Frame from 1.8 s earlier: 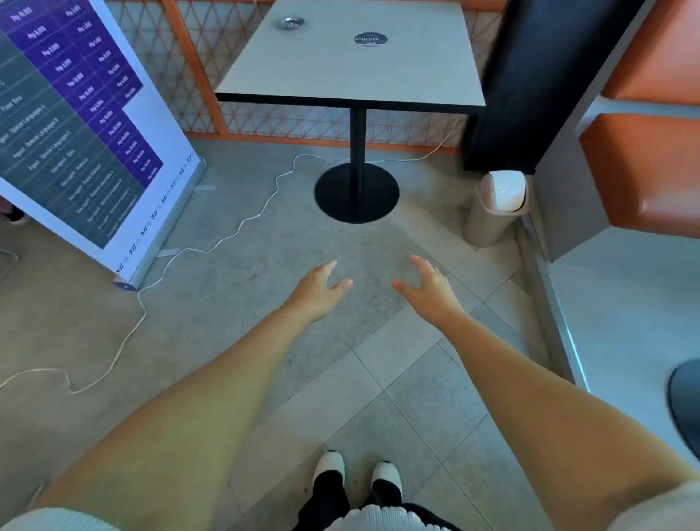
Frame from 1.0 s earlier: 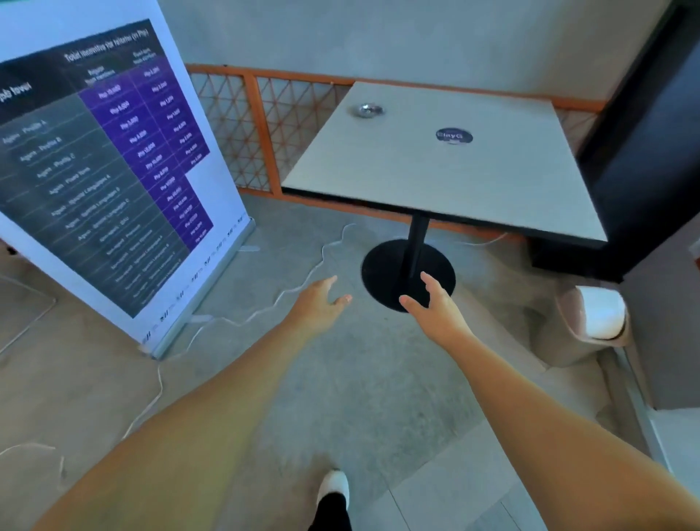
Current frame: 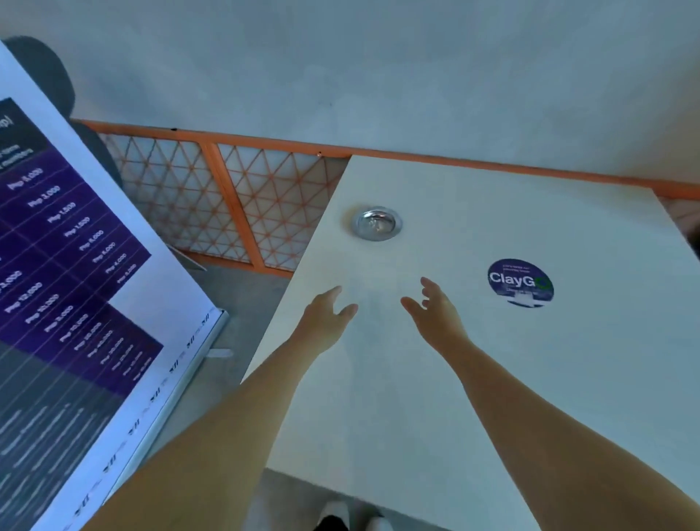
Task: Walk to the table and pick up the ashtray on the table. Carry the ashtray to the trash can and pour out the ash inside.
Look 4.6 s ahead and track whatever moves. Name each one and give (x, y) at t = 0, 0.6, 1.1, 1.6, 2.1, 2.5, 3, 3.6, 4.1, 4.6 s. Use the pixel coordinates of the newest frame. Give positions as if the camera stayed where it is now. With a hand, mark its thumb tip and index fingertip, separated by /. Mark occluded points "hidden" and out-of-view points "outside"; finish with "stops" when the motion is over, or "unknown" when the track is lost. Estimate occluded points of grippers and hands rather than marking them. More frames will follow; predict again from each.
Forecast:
round metal ashtray: (376, 223) (376, 223) (378, 227) (390, 215) (445, 237) (532, 339) outside hidden outside outside
left hand: (355, 303)/(340, 284) (355, 227)/(348, 221) (358, 217)/(359, 223) (367, 204)/(367, 216) (409, 228)/(418, 232) (483, 313)/(497, 327) outside unknown
right hand: (402, 299)/(421, 279) (384, 232)/(401, 227) (396, 233)/(405, 229) (409, 220)/(415, 215) (485, 243)/(473, 239) (593, 374)/(575, 367) outside unknown

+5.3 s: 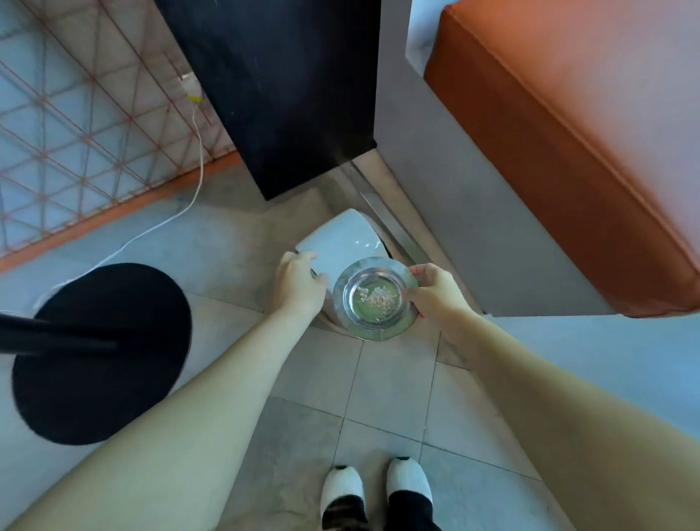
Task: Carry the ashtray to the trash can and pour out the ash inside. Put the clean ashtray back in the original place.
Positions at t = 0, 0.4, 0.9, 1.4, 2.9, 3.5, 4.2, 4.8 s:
round metal ashtray: (376, 298) (379, 291) (360, 281) (361, 303) (363, 286) (371, 260) (361, 254) hidden
white trash can swing lid: (341, 254) (341, 252) (338, 231) (340, 233) (337, 238) (342, 264) (351, 280) (351, 280)
left hand: (319, 271)/(315, 252) (328, 278)/(296, 237) (327, 271)/(297, 222) (330, 275)/(298, 229) (324, 270)/(298, 228) (329, 277)/(300, 242) (310, 239)/(321, 233) unknown
right hand: (402, 290)/(400, 274) (405, 285)/(397, 276) (373, 270)/(373, 264) (369, 286)/(362, 288) (381, 275)/(380, 277) (398, 256)/(403, 258) (395, 250)/(401, 251) (469, 465)/(421, 413)

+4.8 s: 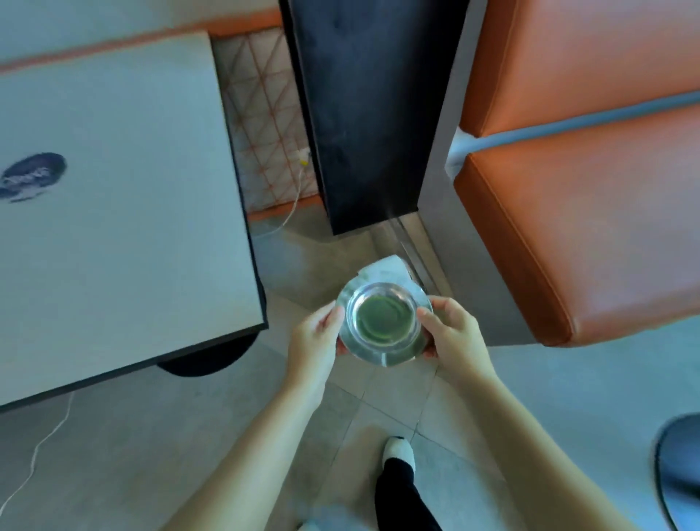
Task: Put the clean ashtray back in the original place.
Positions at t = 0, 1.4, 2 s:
round metal ashtray: (384, 317) outside outside
left hand: (342, 307)/(361, 298) outside outside
right hand: (420, 307)/(414, 304) outside outside

